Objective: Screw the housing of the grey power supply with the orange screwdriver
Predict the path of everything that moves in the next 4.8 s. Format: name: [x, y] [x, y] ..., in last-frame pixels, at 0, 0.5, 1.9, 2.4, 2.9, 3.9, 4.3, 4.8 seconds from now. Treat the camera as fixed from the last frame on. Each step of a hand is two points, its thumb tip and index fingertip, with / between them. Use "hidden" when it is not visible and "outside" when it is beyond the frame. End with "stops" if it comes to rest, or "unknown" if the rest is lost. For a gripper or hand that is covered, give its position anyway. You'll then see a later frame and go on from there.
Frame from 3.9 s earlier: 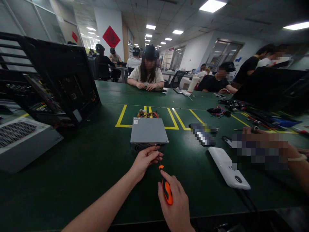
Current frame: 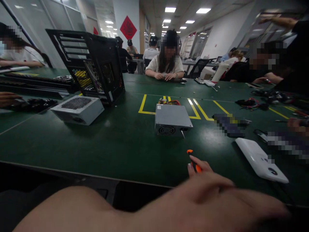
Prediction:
orange and black screwdriver: [192, 157] [210, 136] hidden [199, 150] [189, 147] stops
right hand: [190, 167]/[191, 158] [208, 141]/[205, 137] [190, 116]/[187, 113] [202, 157]/[200, 147] [190, 156]/[189, 147] [188, 153]/[184, 147] [188, 154]/[185, 146] [186, 155]/[186, 145]

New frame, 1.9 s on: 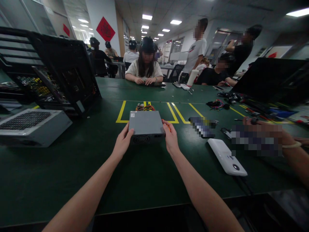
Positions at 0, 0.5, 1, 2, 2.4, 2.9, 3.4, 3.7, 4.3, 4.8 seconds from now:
orange and black screwdriver: hidden [173, 163] [165, 160] stops
left hand: [132, 129]/[131, 122] [154, 143]/[158, 142] [151, 138]/[156, 140] [150, 137]/[154, 140] [146, 137]/[151, 139] [154, 138]/[158, 140] stops
right hand: [166, 125]/[164, 122] [176, 171]/[174, 160] [166, 169]/[165, 160] [164, 167]/[159, 161] [164, 168]/[160, 160] [162, 169]/[162, 158] stops

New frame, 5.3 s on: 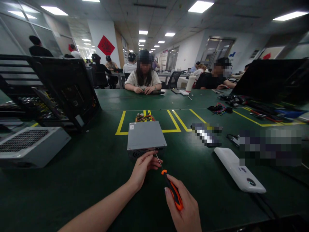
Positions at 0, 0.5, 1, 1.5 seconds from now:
orange and black screwdriver: [167, 180] [167, 180] [172, 182] [184, 167]
right hand: [168, 190]/[167, 177] [169, 191]/[168, 178] [174, 191]/[173, 179] [185, 173]/[186, 159]

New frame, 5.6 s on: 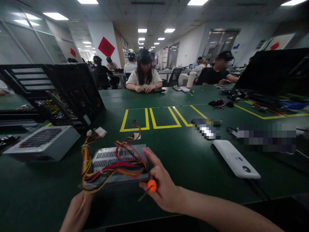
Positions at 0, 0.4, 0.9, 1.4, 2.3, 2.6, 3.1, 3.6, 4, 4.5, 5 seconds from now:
grey power supply with coloured cables: [118, 171] [152, 151] [150, 133] [148, 129] stops
orange and black screwdriver: [151, 187] [180, 150] [169, 129] [169, 133] [169, 141] [171, 141] [167, 167] [165, 162] [165, 165] [167, 167] [181, 179]
left hand: [96, 185]/[101, 193] [134, 163]/[135, 168] [135, 140]/[135, 139] [127, 135]/[128, 139] [158, 154]/[162, 151] [158, 155]/[164, 152] [150, 146]/[155, 143] [148, 148]/[154, 145] [148, 148]/[154, 145] [148, 149]/[153, 146] [152, 152]/[153, 151]
right hand: [144, 186]/[148, 182] [172, 151]/[172, 150] [164, 130]/[167, 133] unknown

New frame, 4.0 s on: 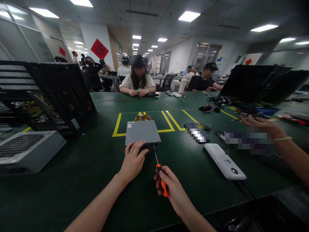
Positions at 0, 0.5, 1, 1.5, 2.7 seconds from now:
orange and black screwdriver: [160, 171] [162, 173] [177, 185] [180, 173] [181, 166]
left hand: [142, 154]/[149, 151] [142, 154]/[148, 151] [147, 158]/[148, 157] [146, 157]/[148, 156] [144, 157]/[144, 156]
right hand: [159, 169]/[157, 172] [161, 172]/[159, 175] [178, 195]/[175, 180] [185, 185]/[186, 174] [182, 173]/[180, 163]

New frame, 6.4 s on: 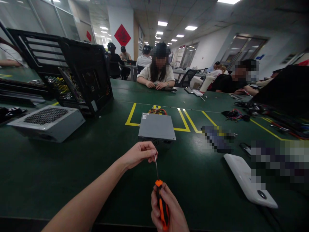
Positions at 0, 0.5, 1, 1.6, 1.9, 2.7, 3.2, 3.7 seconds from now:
orange and black screwdriver: [160, 190] [167, 176] [166, 172] [166, 171] [166, 170] [166, 170] [167, 170] [164, 171]
small silver screw: [155, 155] [164, 146] [163, 142] [164, 142] hidden hidden hidden hidden
left hand: [156, 152]/[156, 154] [158, 149]/[162, 149] [157, 149]/[161, 147] [158, 149]/[161, 148] [158, 149]/[161, 148] [154, 147]/[161, 137] [152, 147]/[161, 137] [150, 149]/[160, 138]
right hand: [161, 185]/[154, 188] [167, 172]/[163, 173] [167, 170]/[163, 170] [167, 167]/[163, 167] [167, 166]/[162, 167] [166, 166]/[162, 167] [168, 166]/[163, 166] [165, 167]/[162, 168]

